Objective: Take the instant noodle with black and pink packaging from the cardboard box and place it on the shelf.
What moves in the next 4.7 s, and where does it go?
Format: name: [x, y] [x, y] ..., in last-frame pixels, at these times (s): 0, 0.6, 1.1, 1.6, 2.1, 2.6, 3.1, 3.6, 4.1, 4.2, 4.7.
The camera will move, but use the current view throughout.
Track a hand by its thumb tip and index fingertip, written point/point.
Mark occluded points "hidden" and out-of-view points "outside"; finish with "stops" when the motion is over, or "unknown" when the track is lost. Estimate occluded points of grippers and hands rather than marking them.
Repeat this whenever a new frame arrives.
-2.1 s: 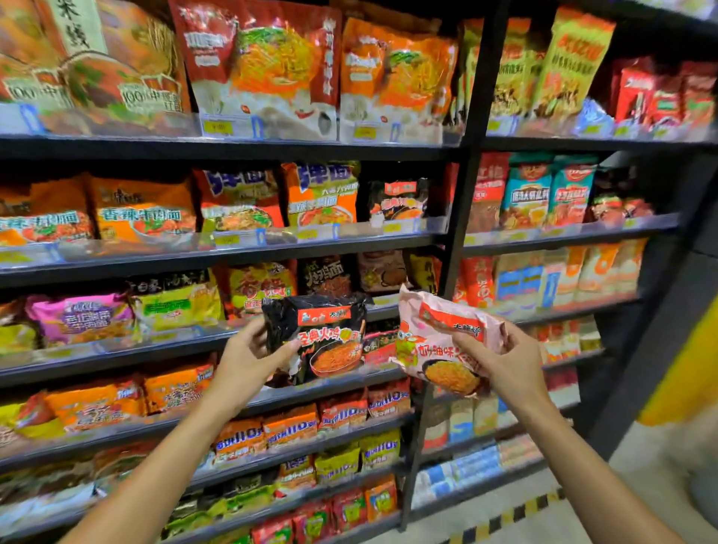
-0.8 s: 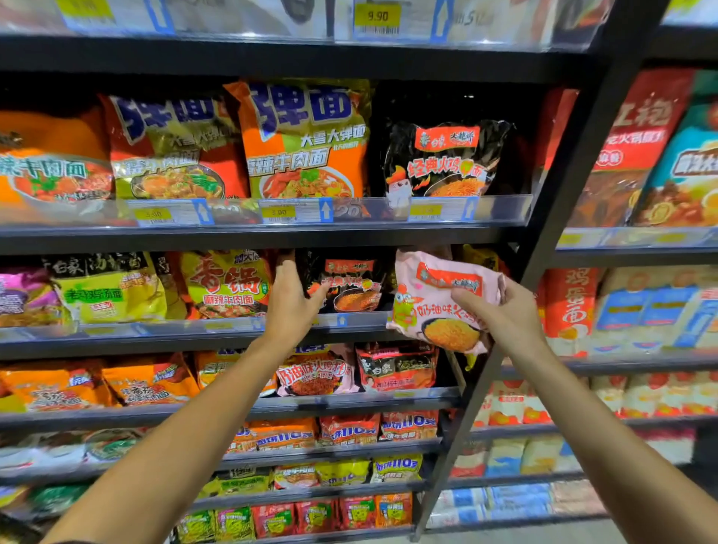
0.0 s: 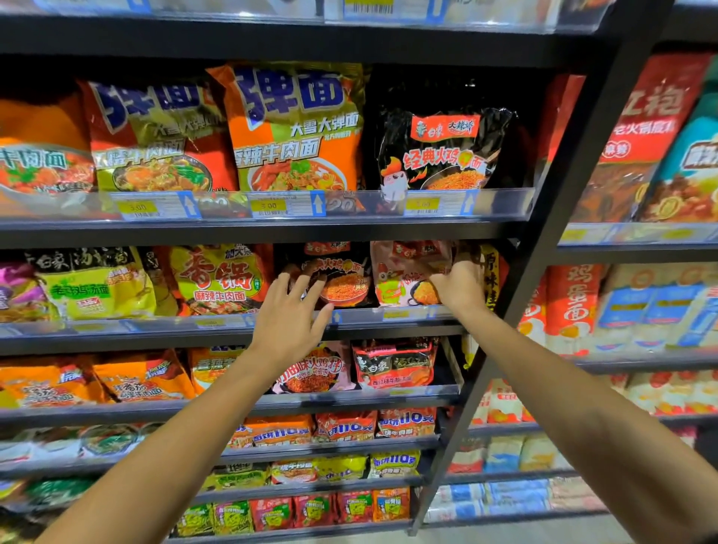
left hand: [329, 303]/[312, 284] [345, 306]/[336, 293] [323, 318]/[318, 298] [43, 522]/[26, 497] outside outside outside outside outside outside outside
right hand: [434, 278]/[446, 291] [391, 299]/[394, 293] [386, 318]/[381, 296] [142, 442]/[145, 406] outside outside outside outside outside outside outside

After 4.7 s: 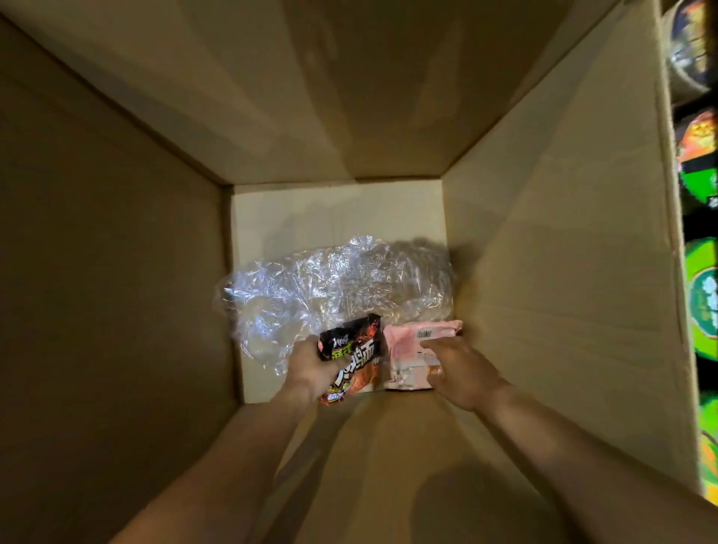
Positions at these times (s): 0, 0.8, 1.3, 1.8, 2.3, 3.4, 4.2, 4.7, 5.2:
black noodle packet with white lettering: [350, 358] [309, 313] [294, 300] hidden hidden hidden hidden hidden hidden
pink noodle packet: [418, 354] [431, 346] [440, 313] hidden hidden hidden hidden hidden hidden
left hand: [349, 361]/[335, 346] [312, 328]/[288, 323] [293, 316]/[267, 298] unknown
right hand: [432, 372]/[424, 340] [379, 345]/[444, 328] [433, 336]/[453, 298] unknown

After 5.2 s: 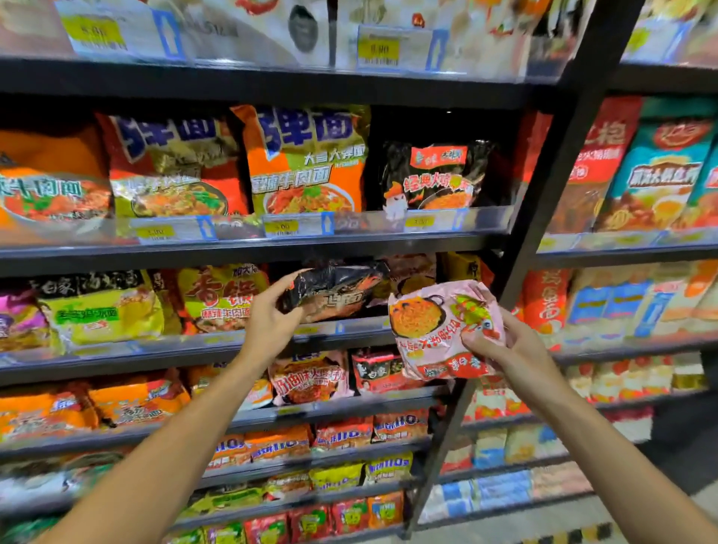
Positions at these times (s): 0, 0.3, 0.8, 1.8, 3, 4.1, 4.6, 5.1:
pink noodle packet: [445, 330] [441, 318] [436, 314] [392, 291] [410, 288] stops
left hand: [310, 307]/[310, 275] [328, 290]/[307, 281] [305, 303]/[297, 273] [384, 292]/[365, 281] [400, 326]/[395, 295] [351, 329]/[344, 298] [363, 254]/[359, 210] [362, 232]/[347, 185]
right hand: [465, 336]/[465, 309] [462, 323]/[459, 299] [458, 315]/[453, 288] [426, 330]/[430, 292] [435, 306]/[444, 274] [398, 318]/[397, 299] [446, 258]/[442, 218] [413, 207]/[416, 166]

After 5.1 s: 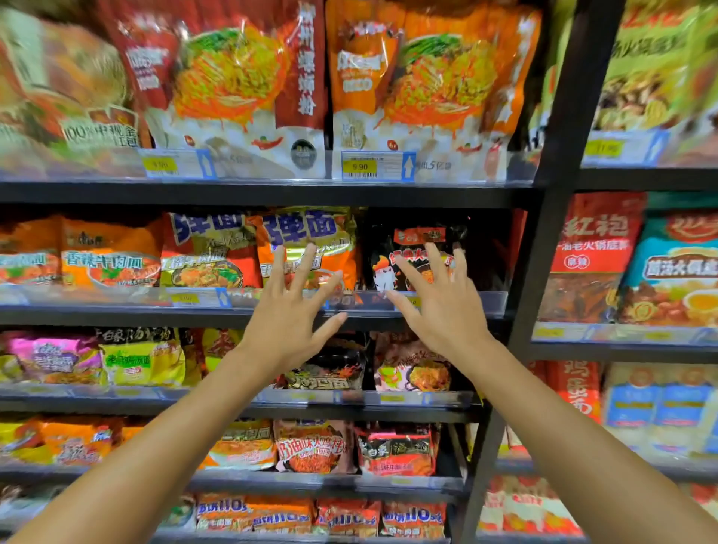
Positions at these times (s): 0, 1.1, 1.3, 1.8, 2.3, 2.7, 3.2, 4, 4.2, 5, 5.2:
left hand: [342, 311]/[337, 268] [161, 321]/[163, 284] [100, 312]/[109, 275] [105, 306]/[120, 270] [5, 306]/[28, 271] outside outside outside outside outside outside
right hand: [393, 291]/[403, 253] [251, 345]/[251, 297] [164, 323]/[180, 279] [150, 299]/[170, 266] [48, 302]/[78, 266] outside outside outside outside outside outside

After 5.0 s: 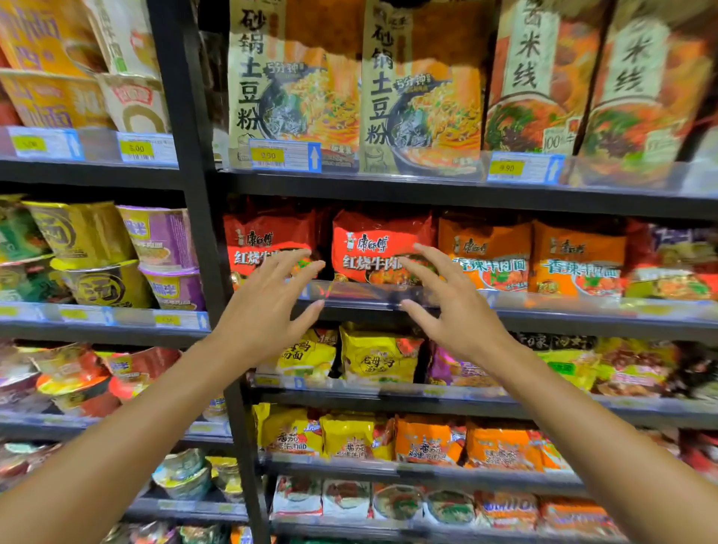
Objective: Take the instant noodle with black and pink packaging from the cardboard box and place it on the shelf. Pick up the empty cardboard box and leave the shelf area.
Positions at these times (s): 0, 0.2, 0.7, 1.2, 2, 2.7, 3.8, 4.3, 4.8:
left hand: [320, 302]/[318, 265] [367, 322]/[359, 281] [589, 421]/[513, 326] outside/[592, 539] unknown
right hand: [406, 301]/[402, 258] [461, 312]/[461, 264] outside/[712, 321] outside outside outside outside outside outside

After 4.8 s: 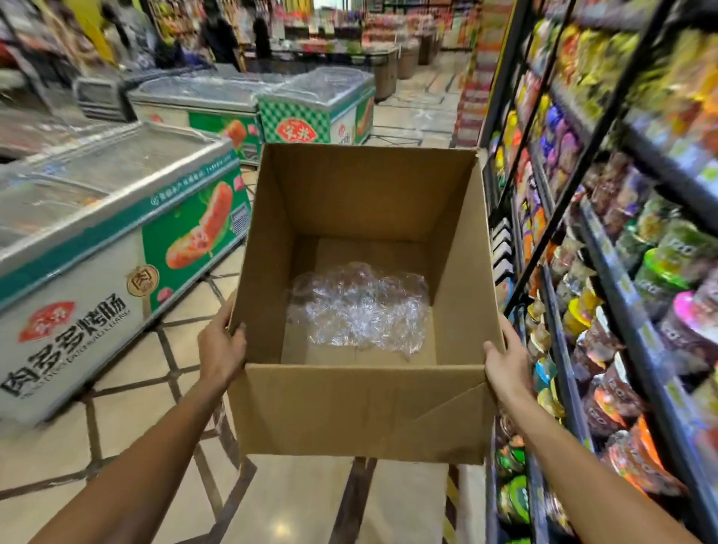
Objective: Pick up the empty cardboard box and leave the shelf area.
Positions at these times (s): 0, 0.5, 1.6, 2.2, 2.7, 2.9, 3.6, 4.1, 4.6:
open cardboard box: [365, 303] [330, 295] [311, 187] [316, 145] [339, 128] [344, 121] [358, 111] [359, 136] [357, 158]
left hand: [242, 327]/[236, 294] [203, 309]/[198, 280] [240, 178]/[238, 167] [265, 130]/[265, 121] [299, 112]/[298, 106] [307, 107]/[307, 101] [329, 99]/[328, 96] [335, 127]/[334, 124] [334, 150]/[333, 148]
right hand: [488, 345]/[495, 315] [440, 327]/[446, 294] [366, 185]/[370, 170] [354, 138]/[359, 131] [370, 120]/[375, 115] [374, 112]/[378, 108] [380, 103]/[384, 99] [379, 129]/[382, 126] [374, 153]/[377, 150]

